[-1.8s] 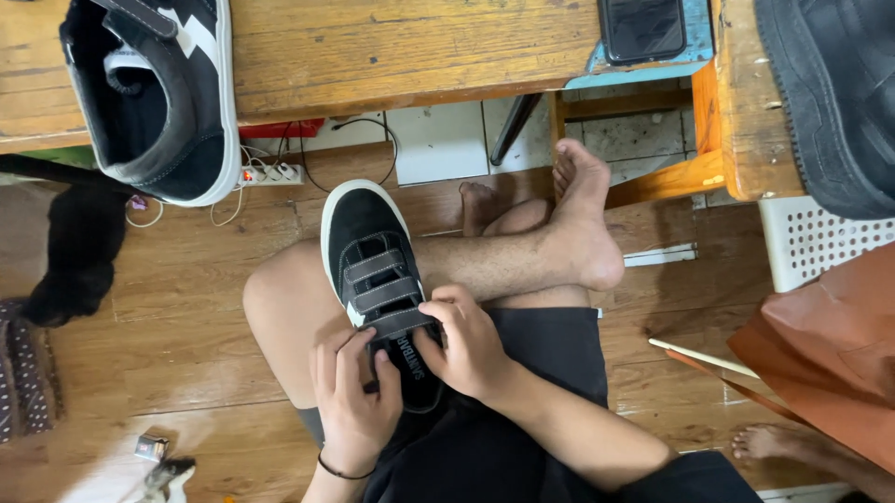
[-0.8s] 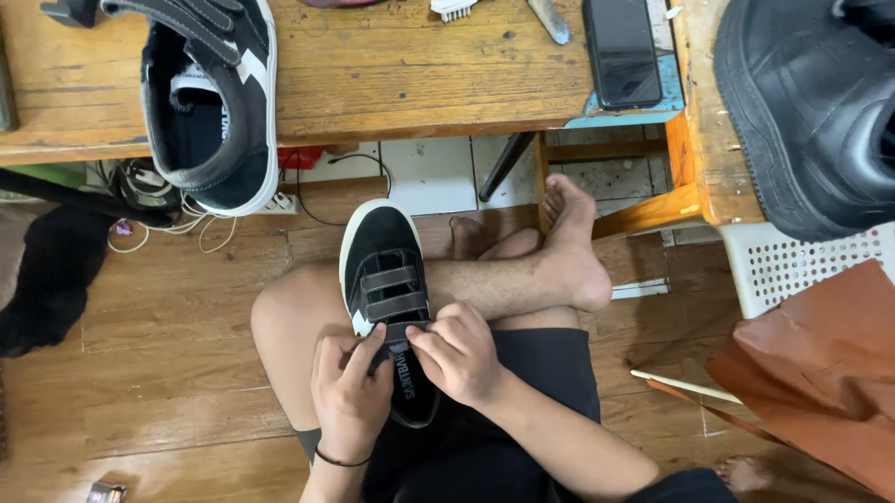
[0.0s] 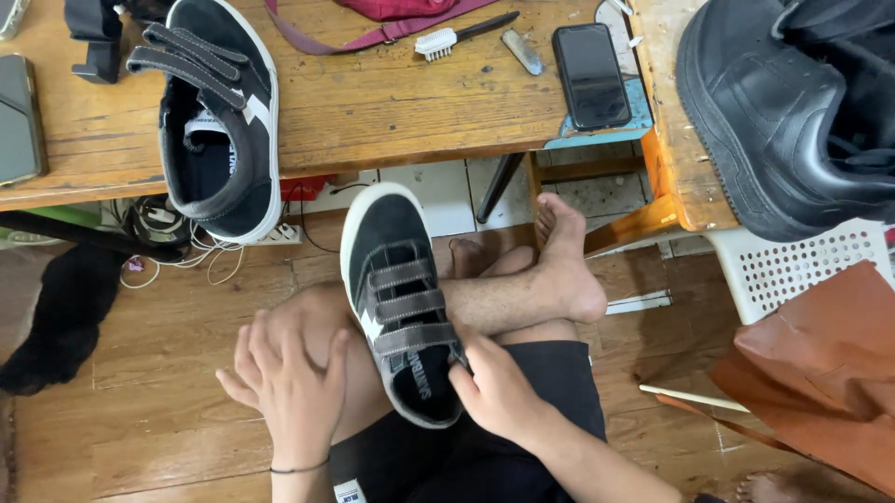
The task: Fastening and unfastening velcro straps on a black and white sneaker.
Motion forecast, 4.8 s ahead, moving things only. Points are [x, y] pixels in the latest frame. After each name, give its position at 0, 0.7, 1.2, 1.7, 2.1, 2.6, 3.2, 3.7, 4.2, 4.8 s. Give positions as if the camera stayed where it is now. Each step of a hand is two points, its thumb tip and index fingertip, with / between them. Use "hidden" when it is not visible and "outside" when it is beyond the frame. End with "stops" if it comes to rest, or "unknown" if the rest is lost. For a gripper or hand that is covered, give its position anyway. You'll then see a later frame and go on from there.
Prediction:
black and white velcro sneaker: [400, 303] [351, 154] [327, 93] [337, 158] stops
black and white velcro sneaker: [220, 117] [220, 117] [220, 117] [220, 117] [220, 117] [220, 117] [220, 117] [207, 250] [400, 380] [481, 291]
left hand: [350, 339]/[306, 328] [336, 319]/[300, 300] [334, 314]/[301, 298] [332, 311]/[302, 297] [331, 314]/[300, 295] [365, 280]/[341, 281] [265, 218]/[196, 190] [247, 358]/[186, 366] [363, 499]/[317, 470] [441, 388]/[425, 385]
right hand: [452, 362]/[438, 306] [399, 176]/[378, 131] [355, 103]/[366, 72] [286, 66]/[281, 55] [346, 166]/[344, 174] [351, 423]/[328, 404] [421, 316]/[416, 289] [423, 318]/[422, 289] [463, 302]/[429, 276] [544, 240]/[469, 229]

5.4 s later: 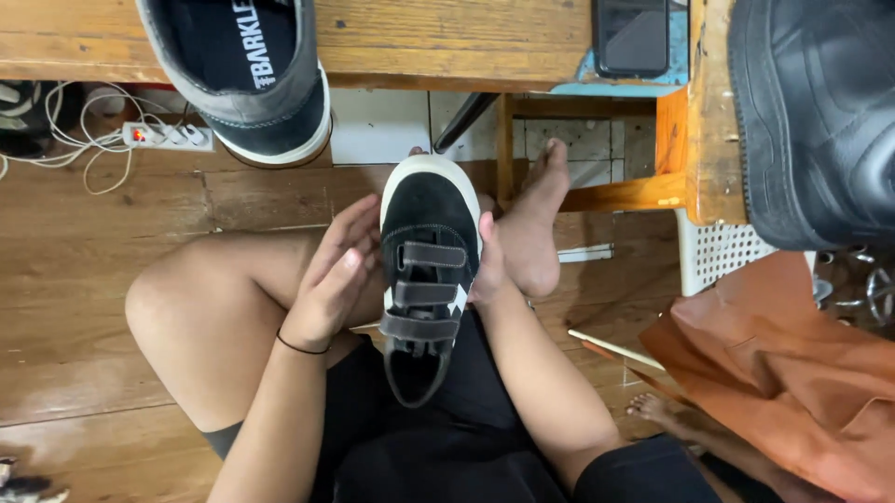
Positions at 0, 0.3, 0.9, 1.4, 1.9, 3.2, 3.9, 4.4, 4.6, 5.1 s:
black and white velcro sneaker: [427, 277] [401, 277] [404, 294] [375, 303] [370, 300] [345, 323] [370, 336] stops
left hand: [359, 252]/[376, 202] [371, 236]/[377, 190] [375, 285]/[382, 202] [357, 276]/[381, 223] [339, 238]/[377, 243] [337, 299]/[360, 236] [395, 304]/[367, 239] [362, 276]/[363, 276] [351, 270]/[359, 273] [350, 268]/[360, 273]
right hand: [488, 210]/[431, 210] [454, 211]/[427, 198] [429, 220]/[431, 218] [406, 234]/[404, 217] [404, 252]/[395, 234] [435, 305]/[452, 307] [425, 320]/[440, 326] [392, 291]/[393, 273] [396, 284]/[400, 275] [385, 280]/[382, 282]

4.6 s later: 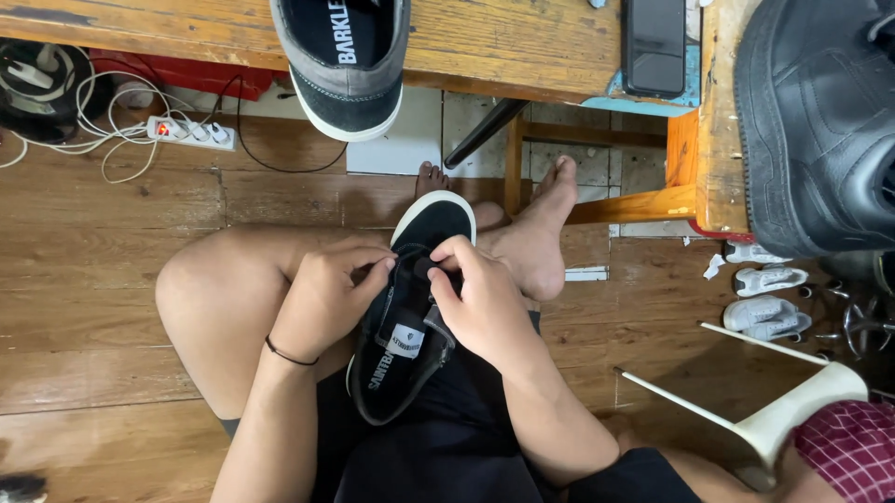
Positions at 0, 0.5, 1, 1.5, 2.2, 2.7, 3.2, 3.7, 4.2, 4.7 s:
black and white velcro sneaker: [410, 310] [409, 312] [410, 308] [413, 308] [423, 307] [422, 311] [429, 316] [424, 314] stops
left hand: [391, 255]/[398, 260] [390, 253]/[398, 259] [395, 257]/[400, 256] [407, 262]/[401, 257] [394, 267]/[386, 272] [401, 284]/[396, 282] [386, 242]/[397, 234] [391, 243]/[398, 238] [410, 261]/[406, 238] [412, 271]/[414, 240]
right hand: [431, 272]/[434, 264] [418, 270]/[415, 271] [417, 268]/[413, 268] [418, 269]/[420, 267] [418, 313]/[445, 228] [412, 314]/[421, 249] [446, 278]/[439, 268] [451, 278]/[453, 272] [445, 277]/[453, 268] [435, 275]/[441, 269]

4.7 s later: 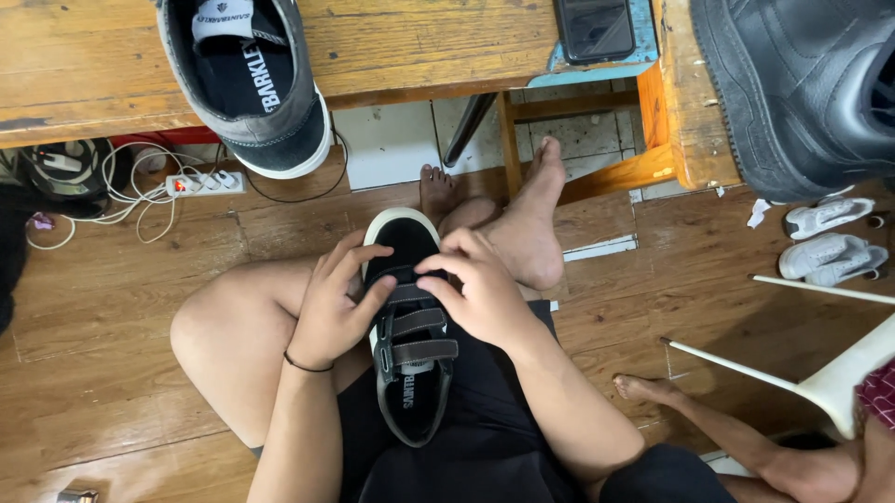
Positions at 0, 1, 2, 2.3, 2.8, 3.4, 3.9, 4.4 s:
left hand: [394, 281]/[390, 250] [375, 274]/[393, 247] [401, 271]/[393, 245] [402, 269]/[395, 245] [399, 265]/[391, 247] [404, 260]/[398, 257] [398, 261]/[392, 257] [416, 325]/[385, 317]
right hand: [418, 280]/[423, 274] [408, 293]/[415, 284] [418, 321]/[454, 322] [423, 325]/[458, 326] [414, 321]/[448, 322] [448, 320]/[465, 339] [507, 347]/[536, 360] [466, 336]/[471, 346]

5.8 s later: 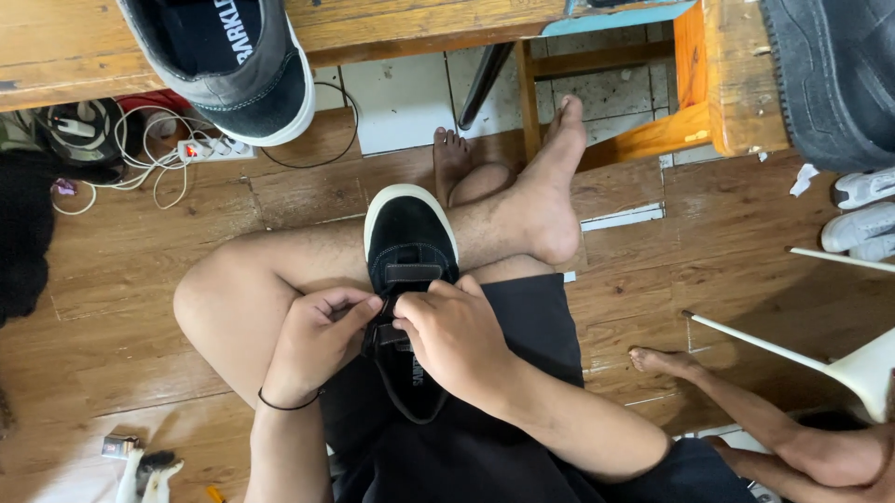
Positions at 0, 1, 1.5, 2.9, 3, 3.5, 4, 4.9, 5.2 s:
left hand: [378, 300]/[386, 301] [383, 307]/[384, 300] [381, 306]/[388, 312] [379, 312]/[388, 285] [382, 313]/[388, 288] [398, 309]/[401, 293] [405, 307]/[406, 296] [388, 301]/[383, 274] [388, 300]/[386, 275]
right hand: [400, 320]/[405, 324] [393, 308]/[398, 318] [378, 380]/[408, 314] [422, 293]/[419, 287] [429, 291]/[431, 287] [440, 298]/[443, 297] [441, 294]/[450, 295] [398, 302]/[414, 309] [395, 297]/[413, 312]

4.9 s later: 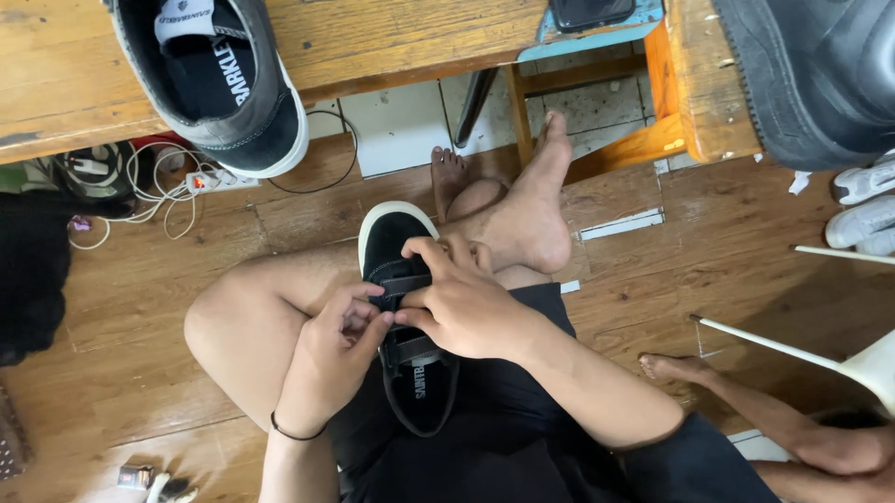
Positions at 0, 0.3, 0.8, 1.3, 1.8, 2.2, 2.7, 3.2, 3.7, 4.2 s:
left hand: [388, 320]/[383, 294] [388, 320]/[385, 295] [383, 319]/[389, 300] [384, 352]/[371, 349] [418, 391]/[385, 352] [448, 391]/[437, 301] [456, 381]/[446, 302] [448, 380]/[437, 304] [390, 360]/[385, 362] [378, 356]/[386, 362]
right hand: [397, 321]/[414, 327] [395, 316]/[413, 330] [391, 325]/[410, 330] [427, 316]/[416, 316] [443, 322]/[473, 326] [448, 341]/[493, 356] [477, 349]/[529, 366] [544, 315]/[561, 348] [453, 348]/[430, 351] [414, 375]/[415, 368]

